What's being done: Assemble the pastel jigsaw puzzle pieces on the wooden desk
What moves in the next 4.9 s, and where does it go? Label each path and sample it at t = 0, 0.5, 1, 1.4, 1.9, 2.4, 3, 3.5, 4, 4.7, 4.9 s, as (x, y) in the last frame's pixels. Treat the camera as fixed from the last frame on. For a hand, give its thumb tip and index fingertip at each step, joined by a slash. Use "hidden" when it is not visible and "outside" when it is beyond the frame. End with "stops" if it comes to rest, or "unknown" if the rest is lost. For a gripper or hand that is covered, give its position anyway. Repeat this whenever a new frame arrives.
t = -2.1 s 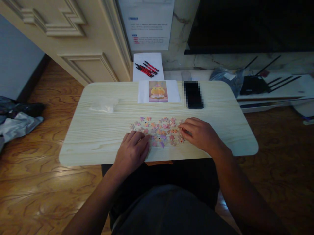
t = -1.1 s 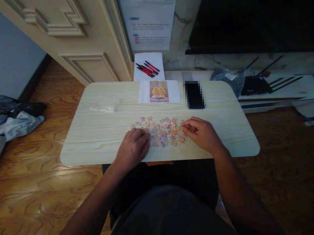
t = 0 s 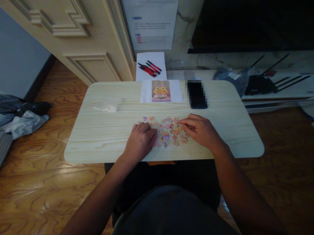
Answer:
left hand: (155, 133)/(155, 135) (154, 133)/(153, 137) (157, 144)/(157, 148) (156, 145)/(156, 149) (154, 145)/(155, 148) (149, 142)/(150, 144) (139, 137)/(142, 134) (136, 134)/(138, 133) (135, 134)/(135, 133) (128, 132)/(130, 133) (129, 131)/(132, 131)
right hand: (183, 125)/(176, 125) (180, 129)/(179, 128) (177, 127)/(177, 127) (178, 126)/(175, 125) (175, 125)/(173, 126) (179, 129)/(175, 131) (171, 123)/(168, 122) (169, 126)/(166, 125) (171, 122)/(168, 122) stops

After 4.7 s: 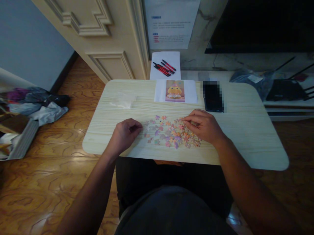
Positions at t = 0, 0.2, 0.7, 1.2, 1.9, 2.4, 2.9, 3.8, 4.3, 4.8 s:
left hand: (140, 128)/(142, 130) (142, 128)/(144, 128) (147, 126)/(150, 130) (146, 130)/(148, 132) (146, 131)/(148, 132) (145, 130)/(147, 131) (147, 127)/(148, 128) (149, 129)/(151, 129) (150, 128)/(152, 128) (157, 128)/(159, 128)
right hand: (184, 121)/(181, 123) (185, 121)/(182, 123) (186, 121)/(182, 122) (186, 121)/(182, 122) (186, 121)/(183, 122) (184, 122)/(181, 122) (181, 125)/(177, 125) (165, 130)/(164, 132) (174, 136)/(172, 136) (185, 135)/(178, 135)

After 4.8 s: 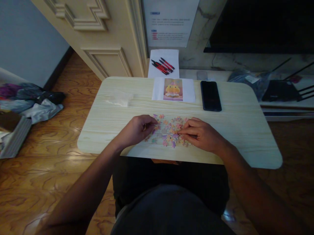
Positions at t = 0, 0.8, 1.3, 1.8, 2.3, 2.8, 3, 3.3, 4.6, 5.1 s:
dark pink puzzle piece: hidden hidden hidden (143, 133) (144, 131) (145, 129) (145, 128) (146, 126) (138, 129) (138, 129)
left hand: (154, 127)/(157, 127) (158, 123)/(161, 124) (157, 118)/(162, 118) (153, 120)/(153, 120) (151, 123)/(154, 124) (148, 125)/(152, 128) (148, 125)/(150, 128) (148, 125)/(149, 127) (165, 136)/(168, 139) (158, 114)/(158, 115)
right hand: (183, 135)/(175, 135) (177, 135)/(171, 134) (178, 135)/(172, 135) (185, 126)/(180, 126) (185, 127)/(179, 128) (189, 122)/(182, 123) (194, 118)/(188, 118) (194, 117)/(188, 118) (192, 119)/(186, 120) (189, 120)/(183, 120)

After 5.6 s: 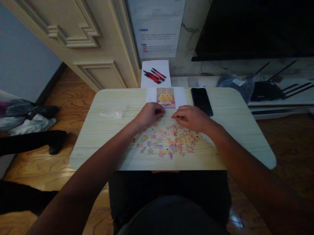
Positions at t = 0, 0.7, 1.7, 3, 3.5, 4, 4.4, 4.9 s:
left hand: (161, 114)/(164, 115) (155, 115)/(160, 114) (154, 125)/(156, 126) (155, 126)/(155, 125) (151, 123)/(155, 122) (144, 123)/(146, 122) (146, 125)/(146, 124) (152, 124)/(151, 124)
right hand: (176, 119)/(171, 120) (177, 127)/(175, 125) (179, 129)/(174, 126) (178, 130)/(175, 127) (178, 128)/(175, 127) (174, 127)/(175, 128) (173, 126)/(174, 128) (172, 127)/(172, 126)

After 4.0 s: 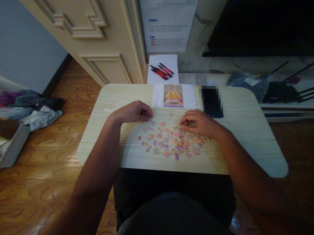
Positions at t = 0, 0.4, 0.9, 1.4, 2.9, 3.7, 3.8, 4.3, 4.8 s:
left hand: (150, 121)/(151, 120) (152, 123)/(152, 122) (159, 122)/(157, 122) (163, 121)/(163, 121) (165, 126)/(165, 124) stops
right hand: (181, 127)/(182, 128) (180, 126)/(181, 128) (179, 127)/(179, 126) (175, 129)/(177, 128) (191, 120)/(191, 122) (202, 130)/(201, 130) (205, 129)/(204, 129) (208, 139)/(206, 134) (213, 116)/(217, 115)

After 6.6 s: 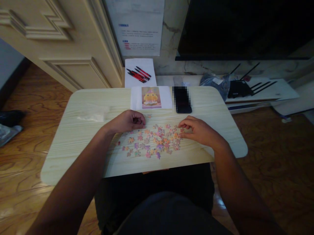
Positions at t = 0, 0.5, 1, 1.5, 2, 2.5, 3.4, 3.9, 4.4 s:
yellow puzzle piece with black dot: (154, 151) (154, 151) (154, 151) (154, 151) (153, 151) (154, 151) (153, 142) stops
left hand: (146, 128)/(143, 127) (147, 128)/(144, 127) (144, 126)/(143, 125) (136, 125)/(137, 124) (146, 152)/(147, 151) (152, 154)/(152, 155) (151, 145)/(150, 152) (150, 141)/(151, 140) (149, 143)/(149, 144)
right hand: (179, 134)/(179, 130) (174, 135)/(173, 134) (173, 137)/(172, 138) (159, 151)/(158, 151) (157, 153)/(157, 150) (158, 151)/(159, 152) (157, 143)/(158, 146) (155, 138)/(156, 138) (161, 136)/(160, 136)

